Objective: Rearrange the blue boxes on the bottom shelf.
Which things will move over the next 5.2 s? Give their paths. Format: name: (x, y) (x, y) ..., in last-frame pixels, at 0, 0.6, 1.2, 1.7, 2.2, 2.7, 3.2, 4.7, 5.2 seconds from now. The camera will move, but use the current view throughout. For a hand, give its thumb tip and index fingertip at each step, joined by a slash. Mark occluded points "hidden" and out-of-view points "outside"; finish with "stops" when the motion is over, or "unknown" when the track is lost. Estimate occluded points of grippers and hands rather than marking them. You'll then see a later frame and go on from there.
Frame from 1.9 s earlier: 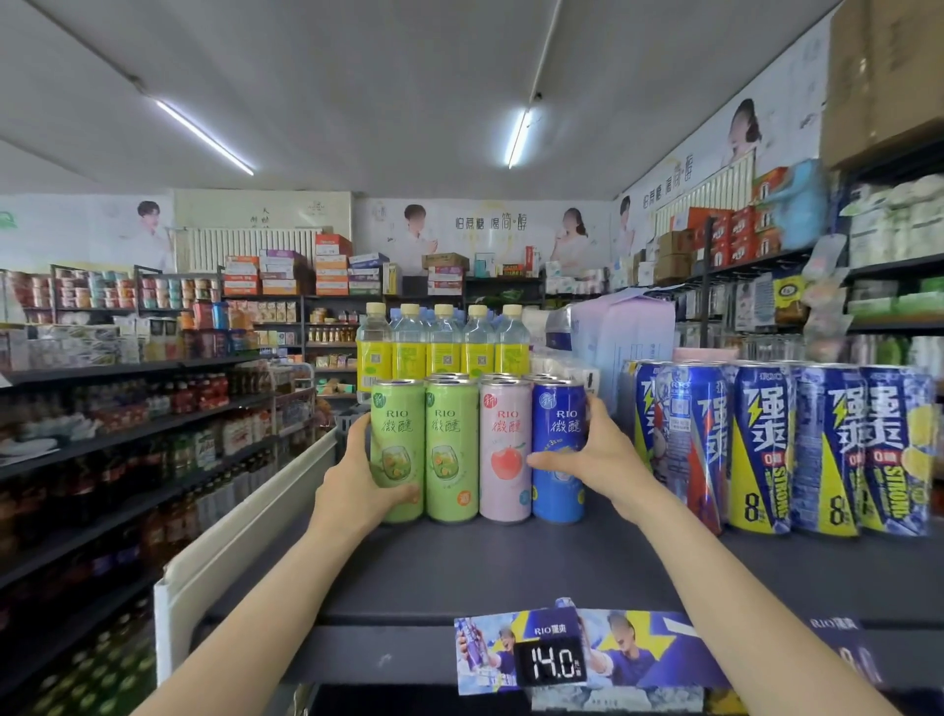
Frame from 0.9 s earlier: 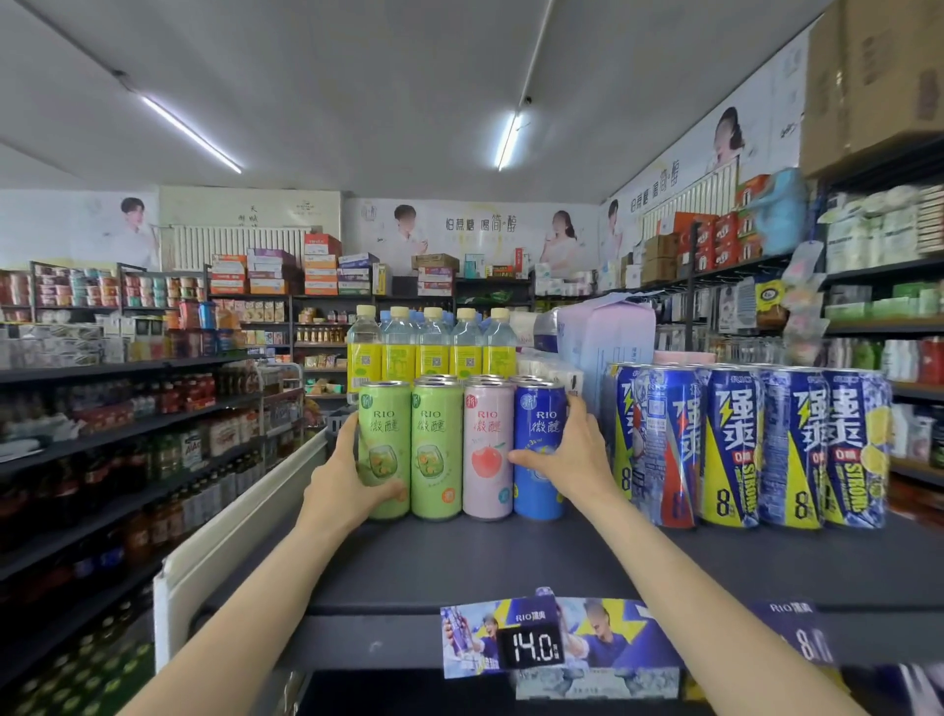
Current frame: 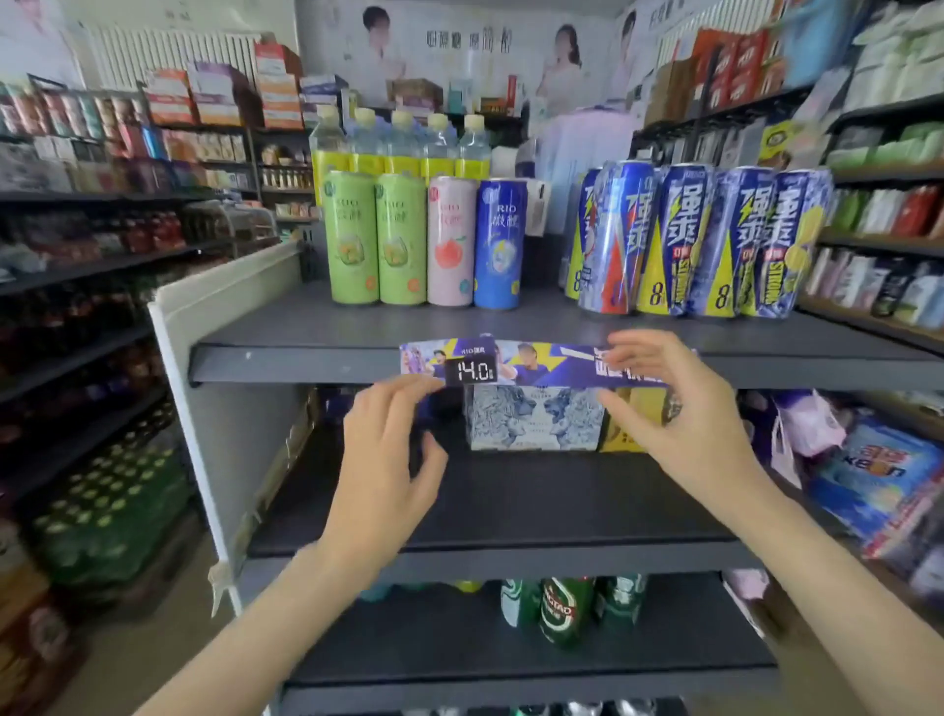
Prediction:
white and blue lion beer pack: (534, 419) (534, 419) (534, 400) (529, 399) (540, 396) stops
yellow beer pack: (634, 419) (634, 419) (634, 419) (634, 419) (634, 419) (699, 412) (685, 399) (653, 396) (653, 396)
left hand: (428, 432)/(439, 380) (522, 476)/(503, 424) (509, 463)/(492, 413) (494, 441)/(470, 404) (509, 454)/(494, 408) (637, 472)/(618, 420) (640, 464)/(613, 416) (370, 444)/(352, 418) (363, 439)/(330, 389)
right hand: (593, 394)/(605, 342) (559, 466)/(579, 426) (553, 457)/(568, 425) (592, 466)/(588, 434) (570, 468)/(567, 442) (685, 440)/(738, 416) (667, 431)/(716, 406) (422, 448)/(443, 398) (410, 423)/(447, 387)

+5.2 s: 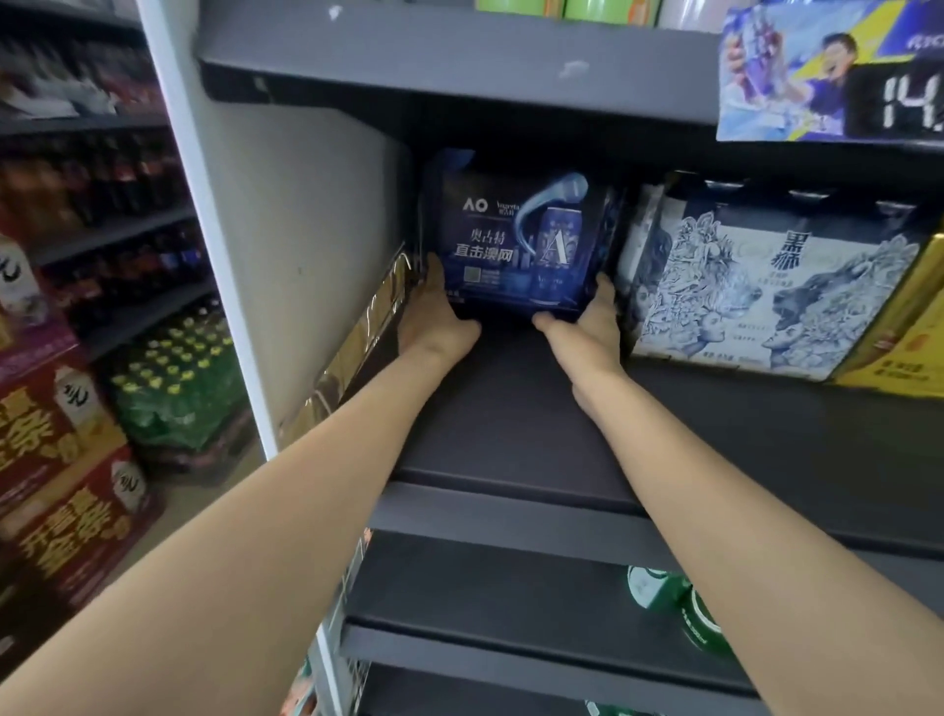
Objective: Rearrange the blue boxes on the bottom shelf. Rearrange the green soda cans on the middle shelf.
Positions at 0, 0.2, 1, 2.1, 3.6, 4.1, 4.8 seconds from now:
dark blue beer pack: (516, 244) (536, 241) (567, 265) stops
tall green and silver Snow can: (653, 588) (653, 588) (653, 588) (661, 534) (669, 541) (648, 547) (581, 540)
tall green and silver Snow can: (815, 614) (815, 614) (815, 614) (828, 570) (855, 596) stops
tall green Tsingtao can with red rim: (705, 620) (705, 620) (705, 620) (705, 620) (766, 641) (767, 646) (782, 641)
left hand: (471, 326)/(430, 249) (480, 329)/(445, 250) (562, 472)/(572, 412) (675, 568)/(644, 507) (687, 583)/(634, 513) (675, 587)/(599, 516) (602, 570)/(542, 518)
right hand: (541, 313)/(598, 269) (547, 315)/(607, 273) (771, 471)/(781, 383) (776, 603)/(819, 560) (764, 628)/(781, 581) (706, 633)/(759, 574) (698, 576)/(730, 547)

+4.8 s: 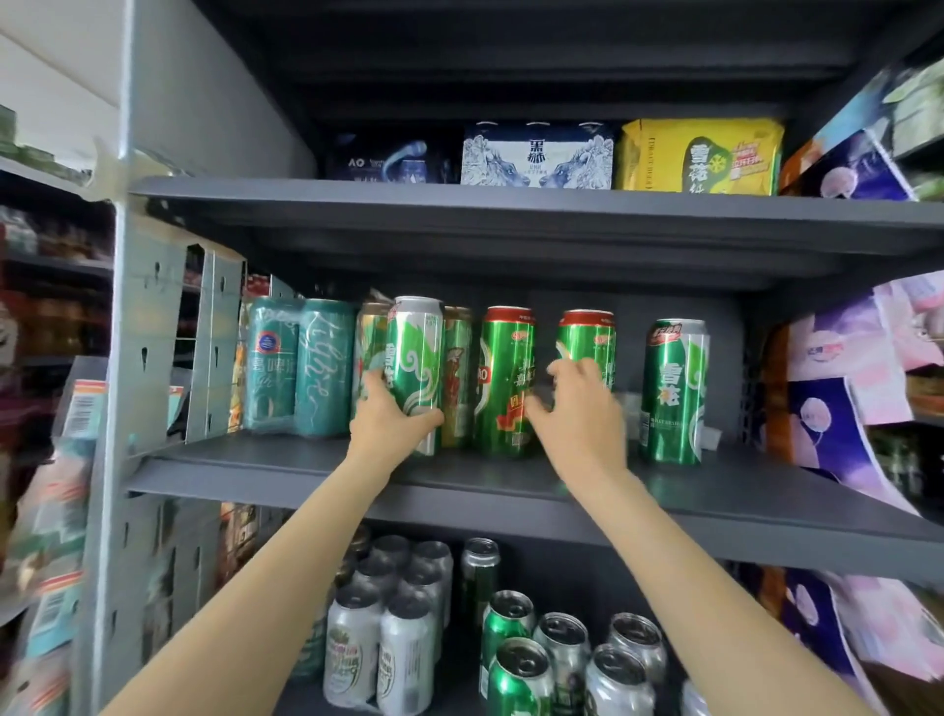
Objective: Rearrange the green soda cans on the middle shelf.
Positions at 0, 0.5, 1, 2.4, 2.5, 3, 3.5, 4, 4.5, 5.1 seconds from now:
tall green and silver Snow can: (415, 373) (446, 376) (585, 390) (633, 383) stops
tall green Tsingtao can with red rim: (586, 387) (564, 382) (579, 371) (579, 371) (579, 371) (574, 381) (563, 380) (561, 381) (551, 382) (543, 379)
left hand: (440, 410)/(384, 367) (467, 420)/(414, 364) (608, 437)/(544, 369) (646, 431)/(591, 362) (639, 429)/(592, 363) (511, 397)/(465, 369) (531, 424)/(471, 383) (516, 414)/(473, 384) (522, 418)/(463, 390) (514, 415)/(456, 382)
right hand: (527, 391)/(553, 363) (542, 421)/(576, 406) (664, 428)/(720, 401) (672, 443)/(709, 422) (672, 442)/(708, 419) (564, 409)/(582, 382) (541, 420)/(579, 400) (539, 418)/(578, 404) (548, 417)/(579, 385) (541, 427)/(567, 389)

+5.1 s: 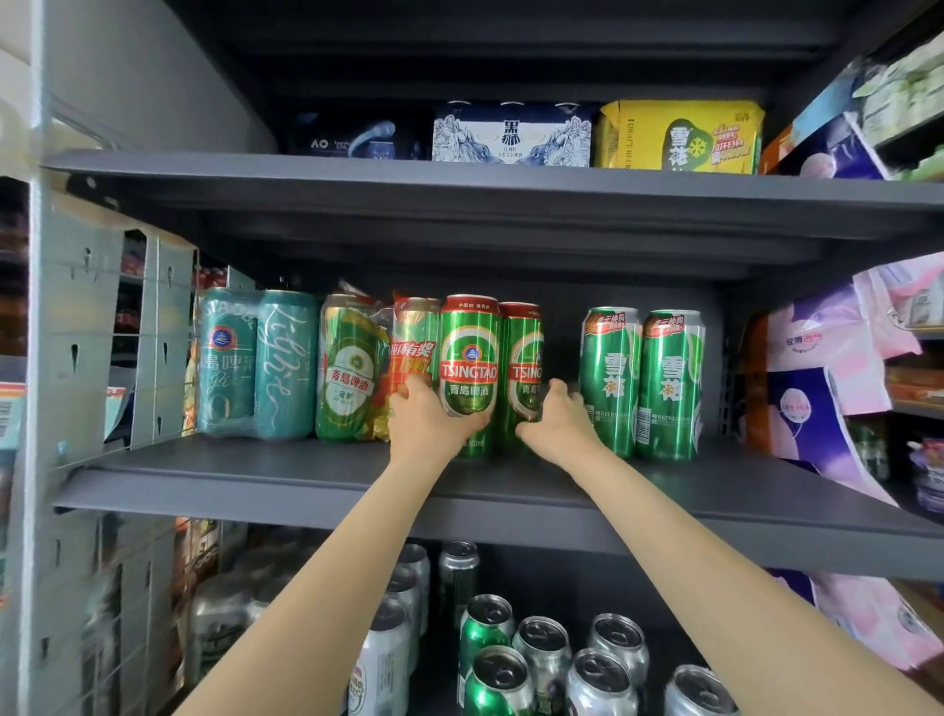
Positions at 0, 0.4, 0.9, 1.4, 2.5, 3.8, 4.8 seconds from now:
short green Snow can: (499, 683) (499, 683) (499, 683) (499, 683) (499, 683) (499, 683) outside
left hand: (489, 413)/(428, 379) (485, 424)/(435, 383) (484, 426)/(436, 381) (490, 429)/(437, 368) (498, 419)/(456, 354) (535, 459)/(519, 424) outside/(490, 650)
right hand: (518, 425)/(545, 385) (521, 418)/(551, 378) (501, 409)/(541, 384) (504, 429)/(559, 386) (637, 382)/(682, 339) (672, 458)/(703, 386) (606, 698)/(610, 633)

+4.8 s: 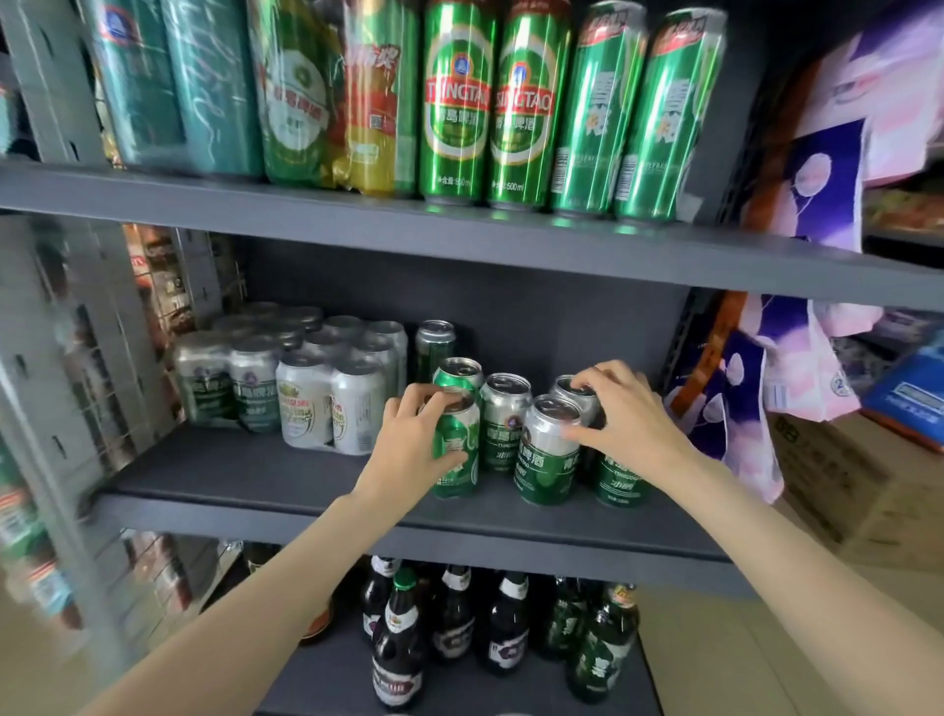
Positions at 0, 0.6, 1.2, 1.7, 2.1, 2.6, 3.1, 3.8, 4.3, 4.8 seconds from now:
short green Snow can: (454, 441) (383, 434) (384, 434) (384, 434) (384, 435) (416, 433) (491, 422) stops
short green Snow can: (457, 378) (435, 391) (430, 385) (470, 367) stops
short silver and green beer can: (503, 422) (503, 422) (503, 422) (502, 424) (443, 386) (428, 355) stops
short silver and green beer can: (547, 450) (547, 450) (547, 450) (547, 450) (547, 450) (552, 454) (533, 455) (429, 424) (413, 400) (409, 400)
left hand: (462, 449)/(458, 390) (395, 440)/(388, 386) (395, 440)/(391, 383) (393, 442)/(388, 385) (393, 440)/(390, 383) (423, 439)/(421, 386) (490, 431)/(491, 350) (436, 440)/(416, 389) (408, 429)/(397, 373) (397, 453)/(395, 375)
right hand: (558, 425)/(570, 380) (440, 399)/(448, 362) (441, 389)/(461, 352) (483, 406)/(492, 362) (440, 385)/(431, 339) (513, 404)/(516, 375) (527, 468)/(532, 412) (482, 432)/(489, 372) (466, 394)/(473, 342) (433, 413)/(425, 355)

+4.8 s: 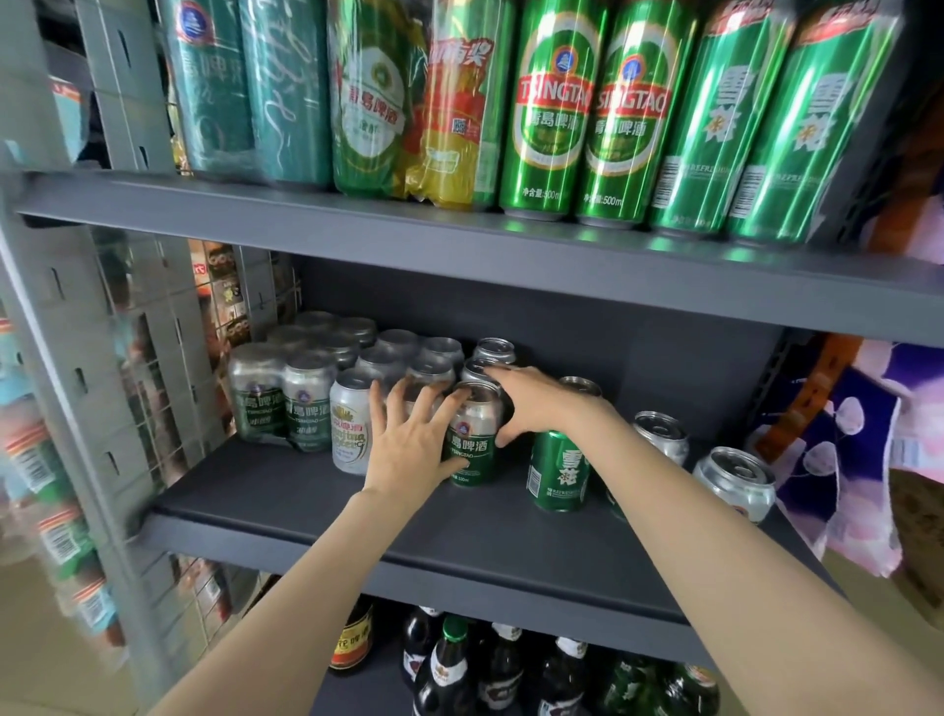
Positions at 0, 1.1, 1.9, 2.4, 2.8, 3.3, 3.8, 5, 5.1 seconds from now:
short green Snow can: (559, 464) (559, 469) (475, 479) (477, 482) (576, 498) (622, 483) (628, 472) stops
short green Snow can: (578, 390) (578, 390) (575, 423) (619, 438) (631, 417) stops
short silver and green beer can: (472, 434) (499, 437) (499, 437) (499, 437) (499, 437) (499, 437) (501, 454) (482, 447) (483, 449)
short silver and green beer can: (656, 443) (650, 478) (540, 447) stops
short silver and green beer can: (732, 489) (732, 489) (732, 489) (732, 489) (768, 543) (782, 547) (748, 554) (531, 459) (532, 458)
left hand: (451, 486)/(454, 401) (575, 466)/(558, 409) (492, 483)/(472, 420) (495, 484)/(475, 421) (589, 505)/(576, 440) (635, 482)/(619, 427) (477, 442)/(492, 382) (447, 475)/(467, 403) (464, 440)/(481, 377)
right hand: (493, 446)/(485, 379) (634, 458)/(646, 422) (563, 420)/(565, 380) (617, 430)/(615, 394) (717, 525)/(703, 443) (715, 531)/(723, 466) (672, 533)/(686, 463) (526, 452)/(530, 391) (525, 447)/(532, 382)

